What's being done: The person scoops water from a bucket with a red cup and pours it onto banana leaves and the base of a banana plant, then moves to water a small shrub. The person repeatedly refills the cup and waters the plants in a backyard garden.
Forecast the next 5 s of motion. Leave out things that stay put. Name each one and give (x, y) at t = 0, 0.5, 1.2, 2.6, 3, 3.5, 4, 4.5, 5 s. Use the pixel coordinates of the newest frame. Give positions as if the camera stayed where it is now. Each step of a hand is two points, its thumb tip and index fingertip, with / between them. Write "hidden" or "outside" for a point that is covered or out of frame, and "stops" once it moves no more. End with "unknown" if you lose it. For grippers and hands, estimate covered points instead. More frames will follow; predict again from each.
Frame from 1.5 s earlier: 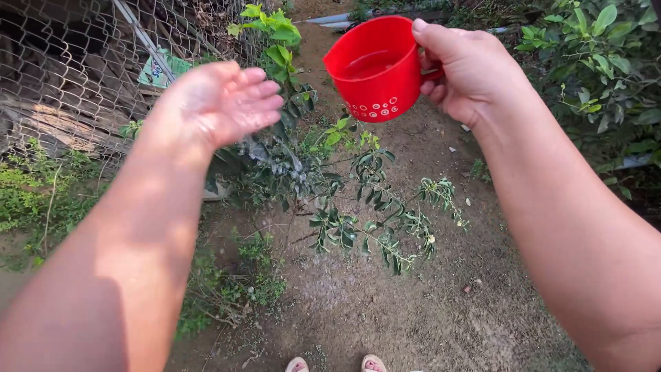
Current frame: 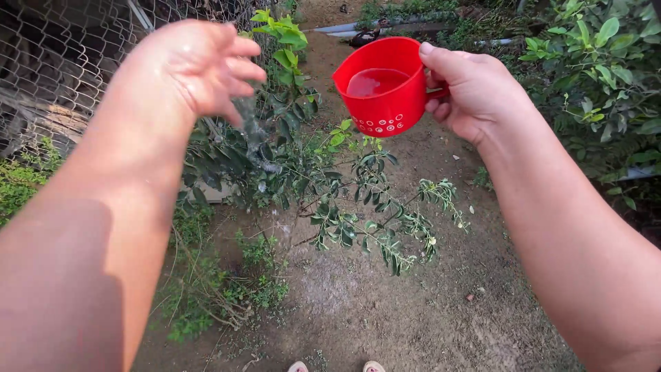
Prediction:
red plastic cup: (381, 87) (360, 87) (379, 87) (356, 108) (263, 130) (203, 137) (143, 179) (210, 151) (130, 192)
left hand: (233, 35)/(264, 54) (206, 66)/(224, 66) (298, 92)/(314, 98) (334, 142)/(292, 85) (284, 162)/(244, 100) (225, 179)/(177, 99) (169, 211)/(123, 146) (235, 193)/(190, 127) (159, 223)/(111, 155)
right hand: (421, 47)/(427, 67) (395, 45)/(407, 67) (410, 53)/(421, 71) (396, 79)/(398, 100) (330, 98)/(320, 129) (243, 152)/(243, 155) (280, 47)/(272, 54) (245, 149)/(249, 155) (310, 31)/(296, 42)

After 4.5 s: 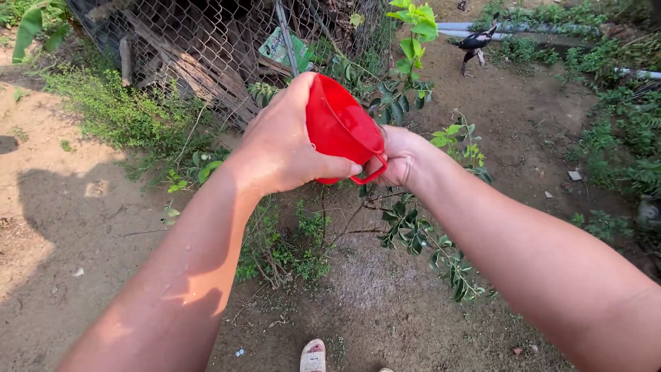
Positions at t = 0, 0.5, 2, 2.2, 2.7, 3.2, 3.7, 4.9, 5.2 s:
red plastic cup: (341, 126) (271, 147) (328, 153) (342, 144) (267, 149) (321, 163) (401, 155) (315, 156) (335, 170)
left hand: (353, 172)/(328, 100) (290, 181)/(262, 109) (342, 197)/(319, 127) (353, 196)/(328, 120) (284, 180)/(257, 117) (340, 191)/(303, 127) (421, 178)/(374, 132) (259, 151)/(266, 161) (227, 172)/(238, 175)
right hand: (351, 131)/(354, 137) (466, 25)/(446, 35) (373, 131)/(366, 144) (348, 147)/(349, 150) (396, 43)/(380, 62) (418, 144)/(409, 151) (444, 136)/(441, 158) (334, 142)/(348, 159) (360, 159)/(372, 173)

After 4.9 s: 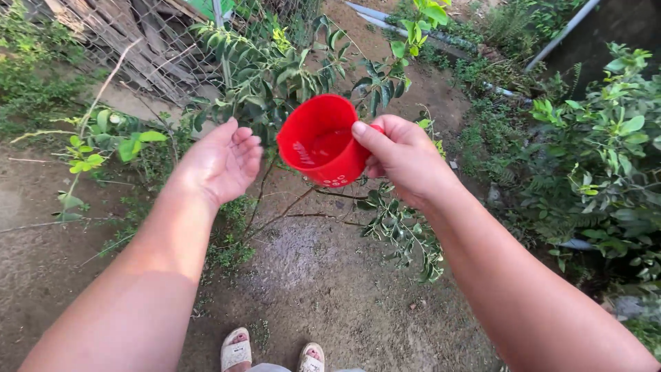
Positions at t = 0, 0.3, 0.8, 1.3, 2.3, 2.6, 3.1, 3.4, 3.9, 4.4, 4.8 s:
red plastic cup: (325, 141) (345, 158) (239, 160) (281, 142) (292, 92) (333, 118) (252, 125) (273, 94) (326, 126) (248, 111) (334, 92)
left hand: (229, 123)/(242, 137) (185, 149)/(197, 153) (170, 199)/(189, 198) (182, 117)/(204, 129) (186, 94)/(209, 102) (148, 94)/(164, 113) (189, 166)/(214, 162) (190, 126)/(207, 131) (153, 136)/(177, 137) (202, 151)/(218, 149) (188, 113)/(199, 121)
right hand: (354, 126)/(365, 147) (379, 149)/(392, 166) (260, 159)/(284, 167) (301, 128)/(321, 148) (325, 70)/(342, 90) (361, 99)/(377, 117) (270, 123)/(304, 126) (301, 76)/(332, 98) (336, 123)/(362, 137) (263, 112)/(295, 116) (351, 93)/(376, 108)

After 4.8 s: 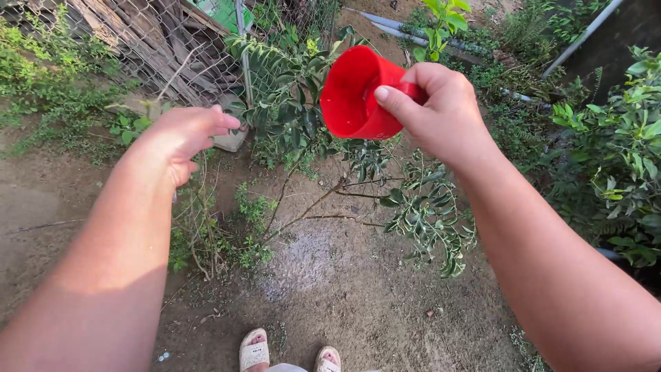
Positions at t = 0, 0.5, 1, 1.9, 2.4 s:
red plastic cup: (364, 94) (289, 116) (221, 158) outside outside
left hand: (230, 115)/(238, 122) (255, 169)/(267, 165) (187, 191)/(191, 191) outside outside
right hand: (380, 95)/(403, 107) (302, 155)/(325, 141) (251, 153)/(274, 168) outside outside

